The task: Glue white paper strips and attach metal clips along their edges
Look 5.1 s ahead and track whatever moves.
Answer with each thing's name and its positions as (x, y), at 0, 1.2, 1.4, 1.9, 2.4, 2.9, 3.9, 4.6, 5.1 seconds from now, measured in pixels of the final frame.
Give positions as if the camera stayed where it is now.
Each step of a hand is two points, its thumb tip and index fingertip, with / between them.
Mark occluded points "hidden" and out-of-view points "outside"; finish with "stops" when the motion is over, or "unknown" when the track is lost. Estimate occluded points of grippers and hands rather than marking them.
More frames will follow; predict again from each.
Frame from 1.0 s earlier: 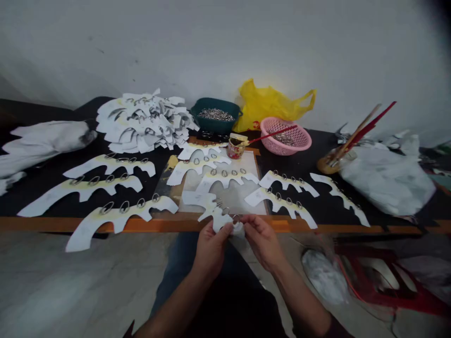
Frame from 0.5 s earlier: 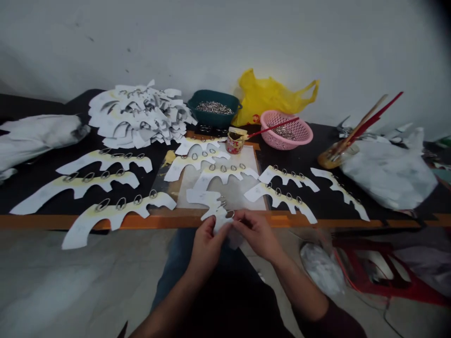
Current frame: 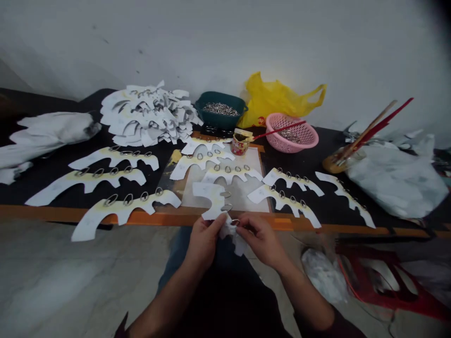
white scalloped paper strip with metal rings: (225, 221) (240, 229) (225, 201) (222, 209) (223, 212) (221, 220) (212, 210) (208, 209) (212, 207)
left hand: (227, 216)/(226, 213) (229, 226)/(239, 223) (229, 210)/(231, 209) (225, 218)/(214, 202) (219, 204)/(217, 201) (221, 209)/(216, 204) (220, 215)/(211, 207) (215, 209)/(200, 208) (220, 214)/(208, 200)
right hand: (239, 228)/(240, 232) (249, 208)/(245, 218) (257, 202)/(250, 194) (231, 208)/(231, 205) (227, 198)/(224, 200) (222, 204)/(221, 209) (218, 209)/(217, 208) (213, 204)/(213, 206) (223, 207)/(223, 210)

